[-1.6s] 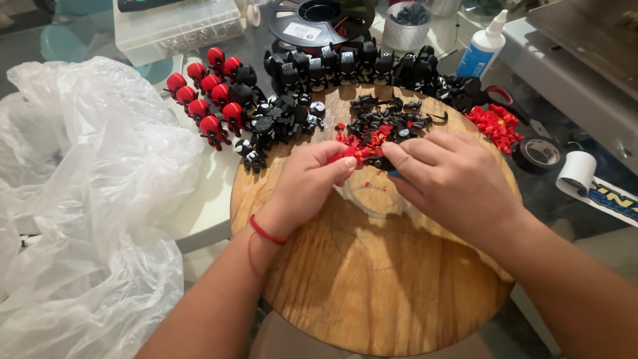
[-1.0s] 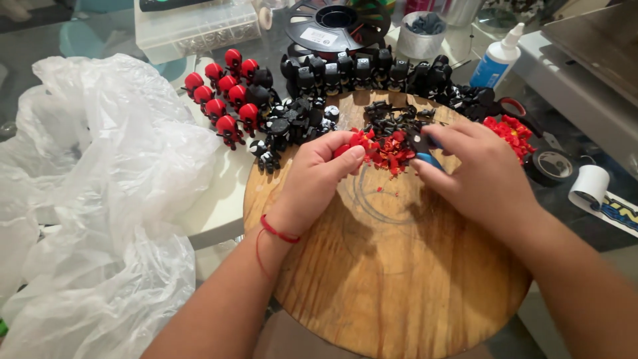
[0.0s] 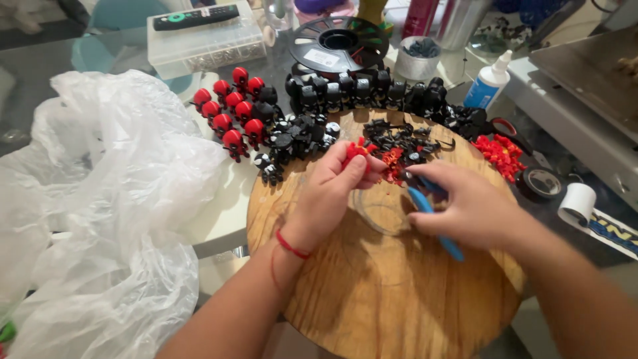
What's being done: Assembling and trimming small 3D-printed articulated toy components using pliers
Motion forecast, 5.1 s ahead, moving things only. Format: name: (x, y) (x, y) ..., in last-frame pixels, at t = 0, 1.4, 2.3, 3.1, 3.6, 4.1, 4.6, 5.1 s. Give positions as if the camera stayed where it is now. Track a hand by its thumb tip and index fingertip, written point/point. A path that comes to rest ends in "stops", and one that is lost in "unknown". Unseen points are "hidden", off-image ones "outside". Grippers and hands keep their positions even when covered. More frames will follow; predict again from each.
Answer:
blue-handled cutting pliers: (421, 191) (414, 186) (417, 190) (418, 179) (420, 174) (423, 181) (421, 182) (430, 174)
red and yellow toy figure: (358, 153) (374, 161) (380, 170) (375, 160) (377, 168) (373, 177) (376, 187) (379, 179)
left hand: (365, 160)/(375, 164) (376, 170)/(382, 160) (381, 181)/(387, 171) (378, 170)/(383, 152) (377, 177)/(385, 162) (377, 183)/(385, 173) (376, 193)/(385, 183) (377, 184)/(386, 179)
right hand: (414, 218)/(403, 178) (411, 203)/(420, 168) (414, 207)/(424, 184) (405, 197)/(416, 162) (411, 191)/(419, 155) (415, 195)/(412, 163) (418, 185)/(413, 172) (418, 188)/(423, 154)

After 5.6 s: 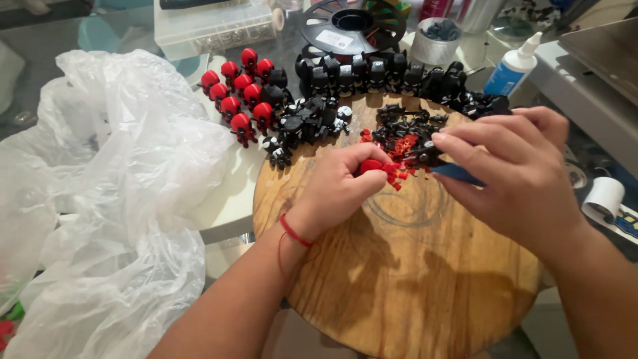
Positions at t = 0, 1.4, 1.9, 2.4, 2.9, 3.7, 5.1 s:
blue-handled cutting pliers: (445, 165) (437, 172) (446, 151) (449, 150) (420, 235) (402, 246) (402, 246)
red and yellow toy figure: (384, 170) (385, 172) (391, 164) (387, 160) (388, 156) (416, 159) (408, 154)
left hand: (382, 176)/(392, 177) (384, 177)/(396, 176) (392, 171)/(399, 165) (379, 154)/(398, 148) (378, 152)/(393, 143) (412, 164)/(417, 151) (406, 156)/(401, 153)
right hand: (431, 165)/(437, 142) (427, 190)/(420, 157) (435, 167)/(439, 134) (436, 169)/(443, 134) (408, 261)/(398, 227) (426, 169)/(425, 159) (425, 169)/(430, 161)

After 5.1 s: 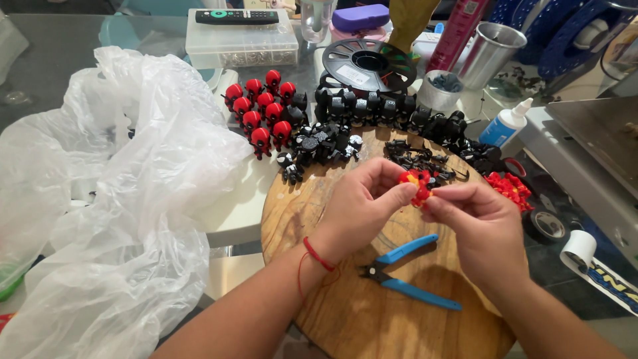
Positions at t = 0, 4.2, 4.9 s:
red and yellow toy figure: hidden outside (93, 228)
white plastic bag: (125, 197) (14, 282) outside
left hand: (416, 187)/(411, 183) outside (179, 176)/(179, 173)
right hand: (429, 201)/(433, 195) (466, 156)/(462, 156) (467, 161)/(468, 157)

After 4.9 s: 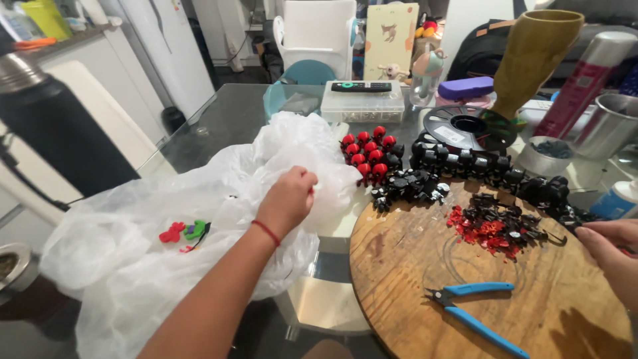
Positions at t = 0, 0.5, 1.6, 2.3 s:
blue-handled cutting pliers: (462, 302) (462, 302) (497, 273) (496, 278)
red and yellow toy figure: (264, 209) (324, 174) (458, 219) (465, 230)
left hand: (310, 192)/(311, 189) (336, 181)/(334, 175) (462, 226)/(464, 212) (469, 235)/(475, 221)
right hand: (580, 229)/(583, 225) (521, 260)/(521, 248) (485, 281)/(483, 263) (491, 285)/(480, 237)

